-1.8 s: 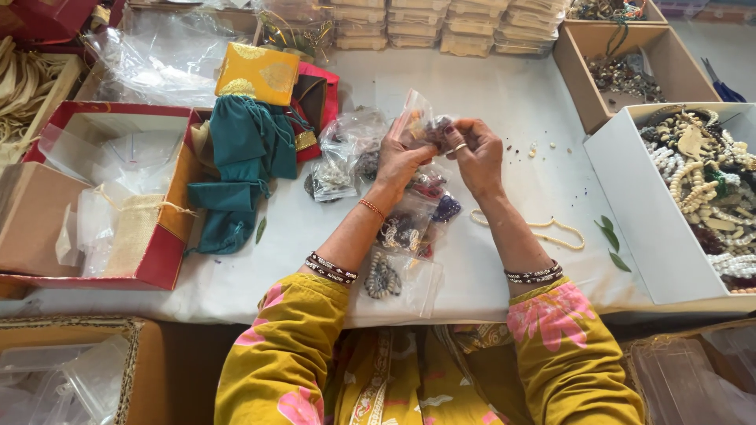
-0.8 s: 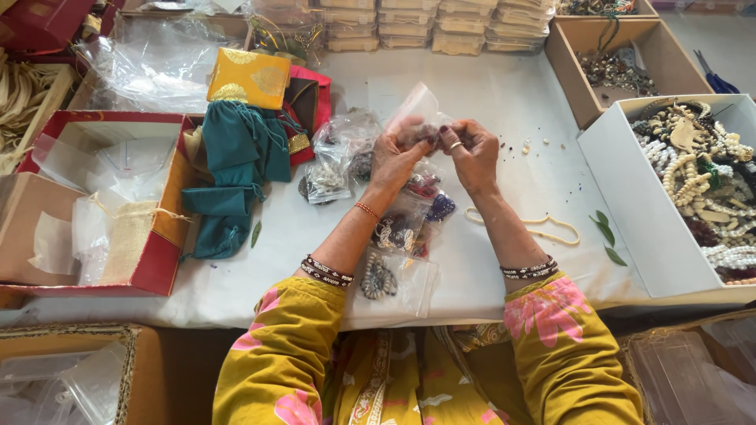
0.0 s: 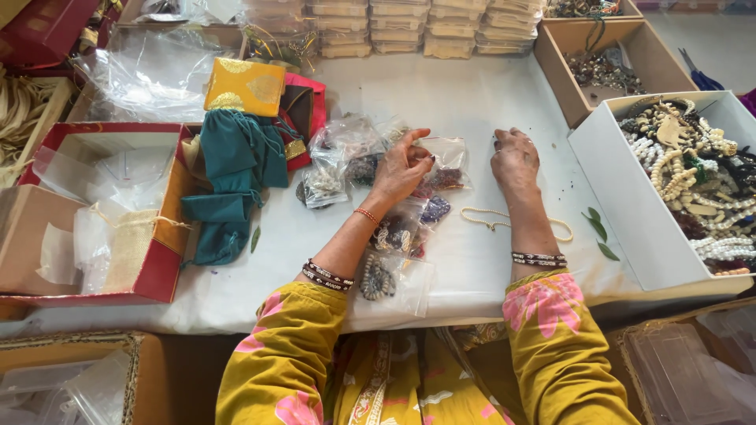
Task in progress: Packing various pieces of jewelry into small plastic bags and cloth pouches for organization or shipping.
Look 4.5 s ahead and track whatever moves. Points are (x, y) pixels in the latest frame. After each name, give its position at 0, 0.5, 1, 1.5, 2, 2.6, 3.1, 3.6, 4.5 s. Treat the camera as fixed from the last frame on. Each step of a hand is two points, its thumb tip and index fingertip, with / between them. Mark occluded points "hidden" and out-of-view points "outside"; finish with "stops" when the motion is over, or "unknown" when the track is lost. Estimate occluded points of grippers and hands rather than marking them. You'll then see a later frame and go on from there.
left hand: (430, 159)/(427, 130) (430, 164)/(432, 143) (429, 167)/(434, 150) (431, 169)/(436, 157) stops
right hand: (502, 144)/(498, 131) (500, 158)/(492, 156) (622, 29)/(619, 33) (518, 142)/(547, 129) (480, 144)/(487, 121) (537, 164)/(522, 158) (545, 139)/(537, 140) (517, 140)/(510, 128) (538, 191)/(529, 186)

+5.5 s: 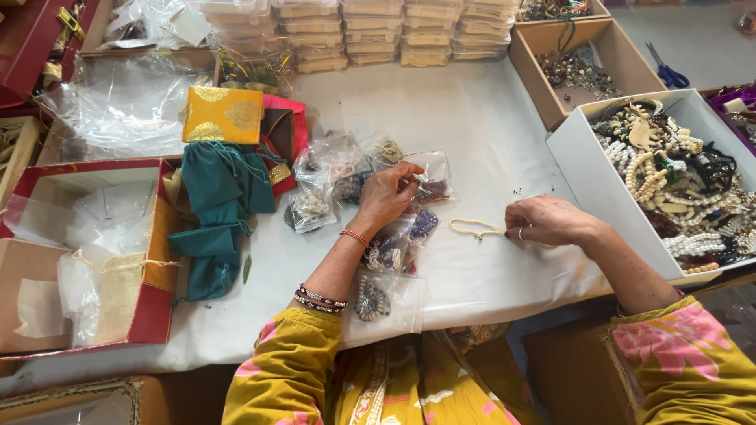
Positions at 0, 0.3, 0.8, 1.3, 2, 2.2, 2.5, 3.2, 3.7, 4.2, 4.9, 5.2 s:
clear zip bag of dark red beads: (432, 179) (432, 179) (432, 179) (425, 182) (429, 166) (426, 162) (468, 134) (468, 152) (466, 155) (472, 141) stops
thin cream bead necklace: (501, 231) (535, 168) (557, 57) (558, 74) stops
clear bag of grey beads: (376, 299) (376, 299) (376, 299) (376, 299) (376, 299) (376, 299) (376, 299) (394, 301) (424, 238) (450, 176) (447, 181) (447, 181)
clear bag of dark and white beads: (391, 254) (391, 254) (391, 254) (391, 254) (391, 254) (391, 254) (391, 254) (395, 254) (410, 202) (431, 138) (435, 147) (435, 147)
clear bag of blue beads: (423, 224) (423, 224) (423, 224) (423, 224) (423, 224) (423, 224) (423, 224) (423, 224) (445, 204) hidden hidden hidden
clear bag of pink-red beads: hidden hidden hidden (410, 203) (410, 203) (410, 203) (410, 203) (410, 203) (433, 187) (460, 137) stops
clear bag of silvery beads: (310, 209) (310, 209) (310, 209) (310, 209) (310, 209) (310, 209) (310, 209) (310, 209) (310, 209) (310, 209) (313, 178) (372, 158)
clear bag of dark beads: (344, 181) (344, 181) (344, 181) (344, 181) (344, 181) (344, 181) (344, 181) (344, 181) (344, 181) (351, 166) (352, 160) (382, 146)
clear bag of tan beads: (386, 151) (386, 151) (386, 151) (386, 151) (386, 151) (386, 151) (386, 151) (386, 151) (386, 151) (394, 126) (398, 124) (399, 118)
left hand: (416, 183)/(422, 171) (417, 183)/(422, 170) (416, 182)/(423, 171) (402, 167)/(410, 159) (415, 167)/(416, 165) (408, 162)/(411, 154) (399, 164)/(401, 142) (408, 349)/(406, 277) (427, 261)/(424, 212) (469, 190)/(459, 148) (367, 207)/(334, 171) (402, 184)/(373, 152)
right hand: (519, 235)/(515, 230) (560, 125)/(566, 123) (583, 61)/(577, 59) (430, 169)/(429, 143) (439, 155)/(441, 139) (432, 166)/(428, 161) (476, 133)/(473, 135) (471, 139)/(484, 127) (471, 143)/(479, 130) (481, 130)/(489, 125) stops

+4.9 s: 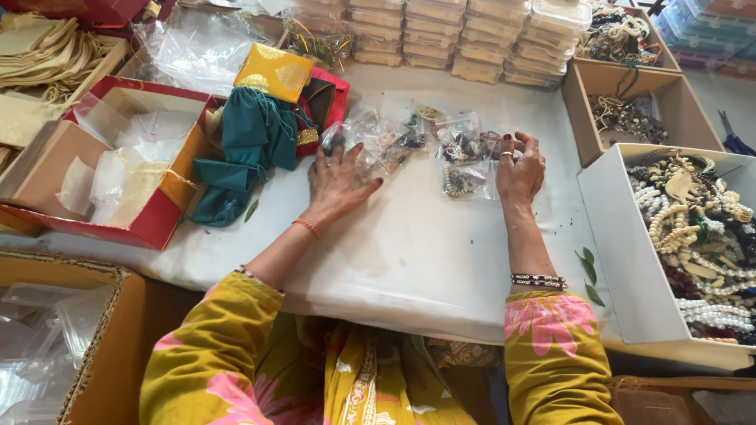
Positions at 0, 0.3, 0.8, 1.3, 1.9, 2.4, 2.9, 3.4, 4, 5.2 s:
clear zip bag of dark red beads: (500, 149) (499, 148) (546, 150) (537, 159) stops
clear bag of dark and white beads: (458, 146) (458, 146) (490, 144) stops
clear bag of silvery beads: (338, 146) (397, 142) (427, 156) (419, 153) stops
clear bag of dark beads: (380, 144) (412, 138) (460, 121) stops
clear bag of tan beads: (428, 114) (431, 111) (461, 99) stops
coiled beige bead strand: hidden (371, 120) (371, 120) (370, 117) (431, 122) (462, 141) (444, 156) (425, 173) stops
stack of beige cloth pouches: (41, 50) (41, 50) (41, 50) (41, 50) (41, 50) (41, 50) (41, 50) (41, 50) (3, 43) (5, 12)
left hand: (378, 185)/(358, 144) (417, 171)/(398, 136) (479, 168)/(463, 133) (385, 129)/(380, 110) (427, 121)/(426, 120) (466, 147)/(467, 148) (440, 158)/(442, 150) (250, 110)/(253, 91) (72, 114)/(31, 53) outside
right hand: (506, 137)/(519, 135) (504, 138)/(517, 136) (495, 142)/(512, 134) (494, 148)/(512, 136) (485, 150)/(495, 132) (462, 158)/(462, 145) (443, 161)/(446, 151) (432, 175)/(434, 163) stops

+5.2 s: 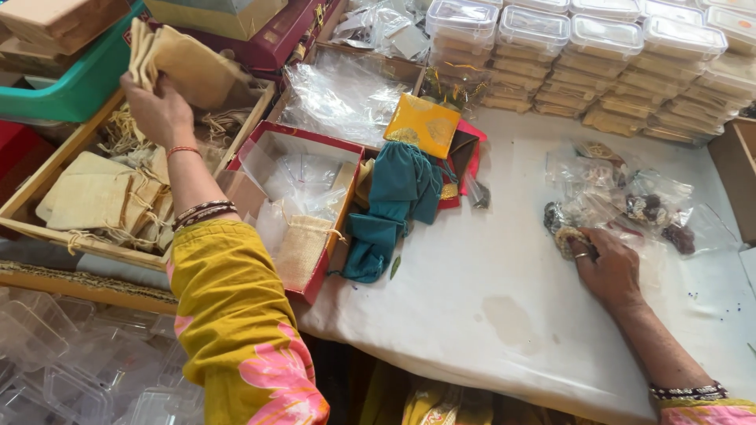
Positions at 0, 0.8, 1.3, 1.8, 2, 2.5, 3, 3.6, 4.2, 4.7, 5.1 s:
coiled beige bead strand: (569, 242) (565, 234) (565, 236) (566, 237) (565, 237) (566, 239) (567, 246) (568, 245) (566, 243) (551, 227) (551, 230)
stack of beige cloth pouches: (189, 65) (217, 99) (263, 216) stops
beige drawstring cloth pouch: hidden hidden (277, 201) (274, 193) (277, 192) (514, 214) (487, 248) (531, 232) (536, 226) (542, 227) (537, 217)
left hand: (166, 78)/(152, 78) (215, 130)/(196, 105) (234, 265)/(265, 241) (304, 227)/(291, 209) (289, 218)/(270, 218) (466, 231)/(474, 229) (507, 244)/(495, 230) (534, 222)/(526, 214) (532, 226)/(543, 214) (546, 233)/(548, 217) (546, 227)/(555, 206)
right hand: (573, 242)/(581, 231) (569, 238)/(575, 225) (568, 239)/(575, 226) (568, 239)/(574, 227) (567, 239)/(573, 225) (568, 240)/(575, 228) (570, 246)/(576, 233) (568, 248)/(575, 234) (571, 246)/(577, 233) (553, 219)/(546, 215) (557, 226)/(546, 217)

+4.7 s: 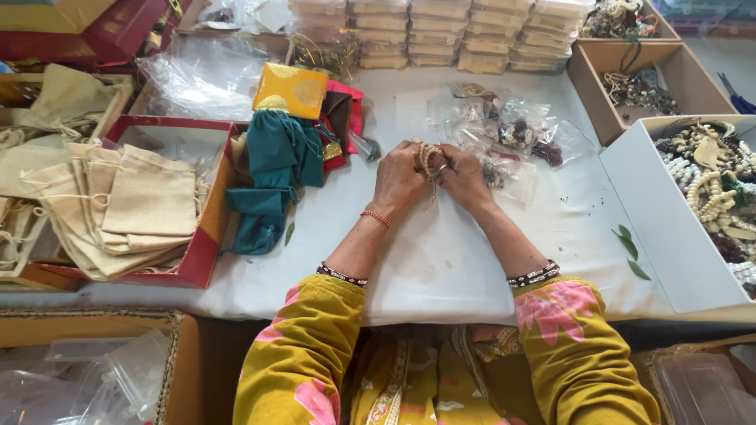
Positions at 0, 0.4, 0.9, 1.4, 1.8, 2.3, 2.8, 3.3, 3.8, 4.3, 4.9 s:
coiled beige bead strand: (432, 162) (430, 163) (439, 170) (450, 164) (431, 155) (445, 159) hidden hidden hidden hidden hidden
beige drawstring cloth pouch: (421, 162) (412, 152) (412, 153) (424, 153) (425, 149) (438, 155) (428, 152) (433, 153) (422, 168) (429, 160) (431, 165)
left hand: (428, 167)/(427, 152) (424, 160)/(427, 139) (435, 170)/(439, 146) (440, 173)/(454, 148) (422, 158)/(425, 123) (432, 164)/(442, 125) (426, 163)/(437, 123) (423, 165)/(443, 124) (400, 141)/(406, 107) (417, 141)/(422, 136) (427, 153)/(431, 150)
right hand: (431, 153)/(428, 152) (433, 157)/(425, 153) (435, 156)/(440, 148) (447, 158)/(457, 154) (444, 157)/(438, 141) (438, 156)/(449, 147) (438, 156)/(443, 146) (437, 159)/(442, 141) (437, 158)/(442, 148) (446, 148)/(444, 143) (446, 151)/(442, 145)

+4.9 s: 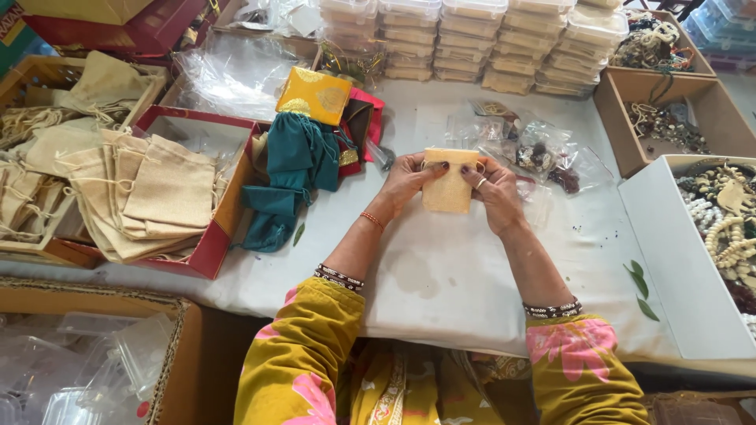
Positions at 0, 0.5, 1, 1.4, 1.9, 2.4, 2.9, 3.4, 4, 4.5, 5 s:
beige drawstring cloth pouch: (449, 181) (447, 187) (419, 208) (427, 207) (417, 208) (356, 237) stops
beige drawstring cloth pouch: (171, 184) (171, 184) (171, 184) (171, 184) (171, 184) (171, 184) (173, 163) (391, 171) (407, 165) (427, 171) (391, 142)
left hand: (446, 168)/(450, 165) (441, 171)/(445, 163) (411, 183)/(421, 168) (453, 210)/(445, 169) (438, 214)/(428, 179) (323, 191)/(315, 189) (160, 177)/(138, 151) (382, 162)/(382, 160) (444, 171)/(430, 169) (428, 170)/(428, 166) (406, 152)/(404, 137)
right hand: (466, 168)/(462, 162) (463, 178)/(463, 167) (460, 173)/(454, 174) (459, 174)/(456, 174) (453, 173)/(451, 173) (446, 174)/(443, 173) (447, 175)/(445, 174) (441, 180)/(439, 161) (448, 169)/(443, 167) (448, 177)/(449, 163) (448, 182)/(462, 156)

